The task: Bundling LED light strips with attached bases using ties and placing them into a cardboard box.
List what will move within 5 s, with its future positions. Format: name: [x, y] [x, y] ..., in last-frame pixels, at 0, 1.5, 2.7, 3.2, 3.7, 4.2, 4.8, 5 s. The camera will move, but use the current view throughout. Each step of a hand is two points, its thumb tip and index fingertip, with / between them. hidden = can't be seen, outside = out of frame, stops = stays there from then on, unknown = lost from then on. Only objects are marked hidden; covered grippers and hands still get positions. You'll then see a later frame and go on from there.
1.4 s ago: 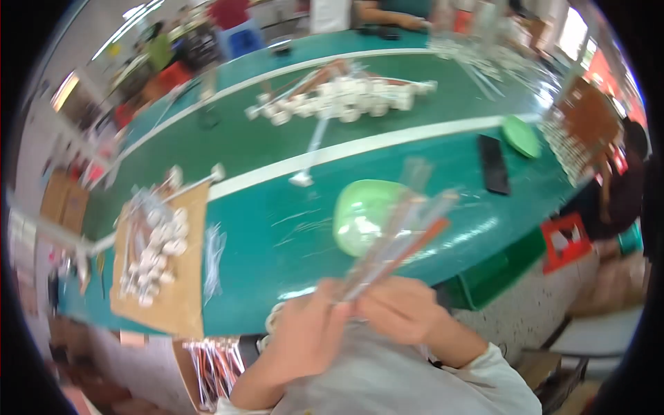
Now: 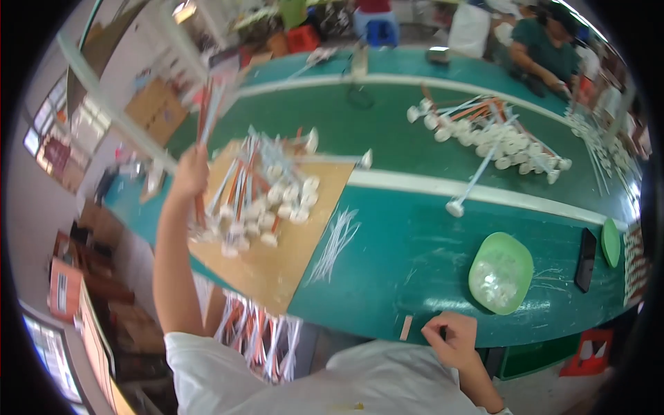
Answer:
bundle of LED strips with white bases: [200, 161] [249, 317] [230, 311] hidden hidden hidden hidden hidden
bundle of LED strips with white bases: hidden hidden hidden [250, 186] [267, 171] [270, 158] [251, 144] [275, 115]
left hand: [203, 145]/[206, 160] [241, 326]/[245, 313] [252, 302]/[238, 294] [215, 293]/[216, 299] [215, 241]/[227, 251] [221, 233]/[231, 247] [215, 240]/[225, 252] [220, 238]/[226, 253]
right hand: [428, 328]/[432, 329] [431, 293]/[440, 302] [419, 301]/[426, 310] [347, 286]/[361, 289] [265, 180]/[276, 169] [266, 163]/[269, 160] [246, 143]/[250, 144] [282, 88]/[278, 109]

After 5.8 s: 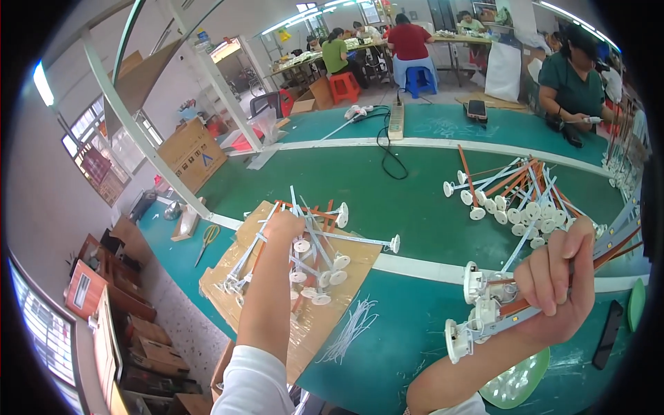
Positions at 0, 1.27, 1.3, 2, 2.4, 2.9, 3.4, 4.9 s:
bundle of LED strips with white bases: [550, 285] [524, 222] [525, 219] [495, 224] [505, 234] [486, 237] [481, 234] [446, 315]
left hand: [308, 215]/[291, 222] [310, 189]/[308, 190] [315, 190]/[313, 189] [458, 265]/[461, 254] [431, 272]/[423, 257] [336, 281]/[322, 276] [333, 243]/[321, 247] [383, 347]/[388, 322]
right hand: [592, 233]/[574, 249] [447, 230]/[456, 226] [440, 230]/[455, 222] [463, 242]/[472, 222] [482, 229]/[482, 217] [460, 230]/[466, 226] [460, 235]/[467, 231] [378, 324]/[424, 284]

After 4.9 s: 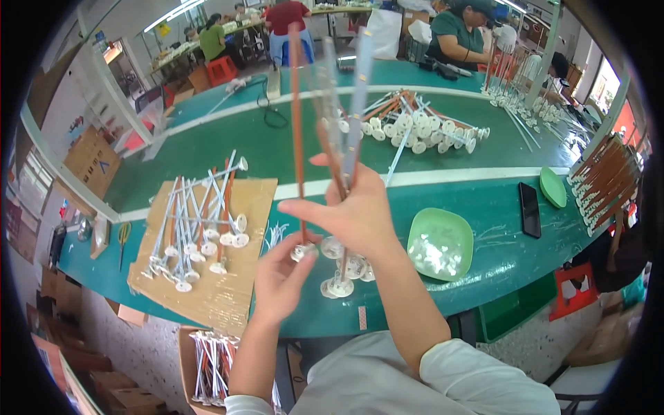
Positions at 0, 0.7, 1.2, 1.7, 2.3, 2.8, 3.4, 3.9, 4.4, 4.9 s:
bundle of LED strips with white bases: [342, 182] [346, 218] [365, 256] [367, 283] [361, 263] [369, 233] [363, 250] [338, 261] [258, 285] [230, 295]
left hand: [306, 250]/[302, 229] [368, 239]/[365, 195] [383, 211]/[380, 203] [276, 186]/[286, 152] [398, 170]/[386, 225] [389, 302]/[353, 232] [375, 306]/[383, 281] [335, 288]/[348, 293] [256, 311]/[283, 322] [228, 315]/[253, 309]
right hand: [288, 205]/[316, 169] [308, 201]/[326, 178] [349, 201]/[354, 168] [381, 181]/[379, 122] [373, 256]/[388, 187] [328, 234]/[343, 249] [327, 240]/[348, 265] [304, 255]/[323, 272] [244, 245]/[236, 241] [299, 232]/[292, 234]

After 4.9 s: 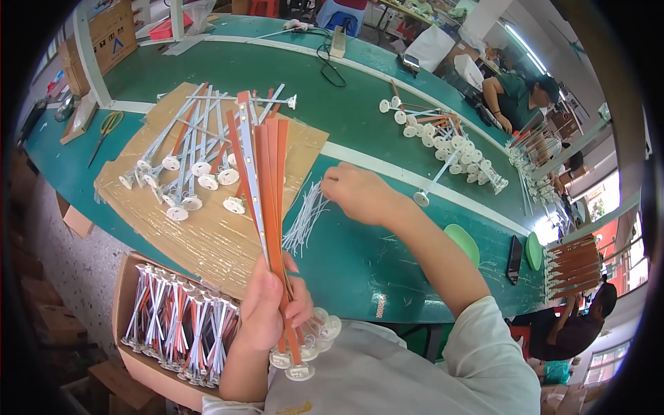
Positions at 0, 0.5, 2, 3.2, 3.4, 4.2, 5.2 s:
bundle of LED strips with white bases: [272, 244] [295, 244] [416, 255] [419, 262] [412, 261] [414, 264] [417, 275]
white twist tie: [314, 199] [352, 178] [431, 288] [426, 291] [423, 285] [427, 288] [418, 297]
left hand: [267, 271]/[294, 269] [292, 277]/[319, 267] [423, 282]/[432, 280] [423, 281]/[419, 277] [418, 280]/[413, 269] [424, 287]/[414, 280] [420, 297]/[414, 287]
right hand: [340, 196]/[331, 194] [390, 171]/[390, 168] [438, 296]/[445, 284] [425, 290]/[431, 279] [428, 281]/[436, 268] [432, 287]/[437, 280] [419, 310]/[430, 295]

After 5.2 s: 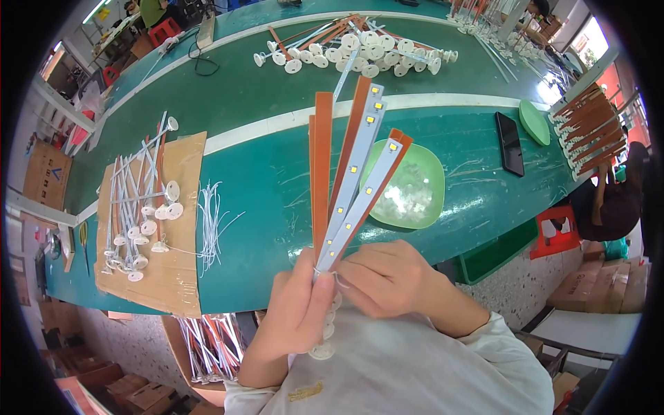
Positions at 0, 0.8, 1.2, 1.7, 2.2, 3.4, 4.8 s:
bundle of LED strips with white bases: [332, 239] [366, 238] [275, 269] [171, 388] [194, 348] [175, 350] hidden
white twist tie: [328, 273] [343, 274] [266, 317] hidden hidden hidden hidden
left hand: [325, 273]/[327, 257] [331, 278]/[333, 246] [235, 327]/[306, 295] [167, 393]/[166, 386] [189, 355]/[191, 351] [162, 323]/[157, 326] [259, 312]/[253, 314]
right hand: [342, 285]/[341, 267] [344, 295]/[342, 282] [262, 288]/[275, 256] [198, 264]/[201, 263] [217, 263]/[216, 262] [204, 277]/[203, 272] [197, 283]/[199, 280]

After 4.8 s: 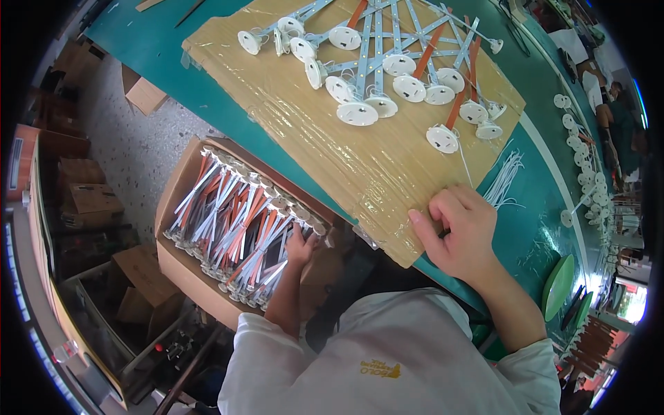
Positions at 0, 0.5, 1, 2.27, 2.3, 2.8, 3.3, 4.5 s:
small bunch of LED strips with white bases: hidden hidden hidden outside outside [430, 9] [495, 35] [491, 42]
left hand: [315, 233]/[302, 228] [311, 236]/[292, 207] [310, 228]/[284, 206] [260, 47]/[233, 41] [262, 46]/[236, 41] [257, 43]/[233, 42] [255, 44]/[232, 44] [267, 45]/[242, 49]
right hand: [420, 213]/[444, 222] [417, 215]/[442, 223] [415, 217]/[440, 223] [455, 24]/[453, 18] [457, 17]/[454, 8] [434, 14]/[429, 10] [481, 27]/[478, 30] [479, 22]/[477, 32]

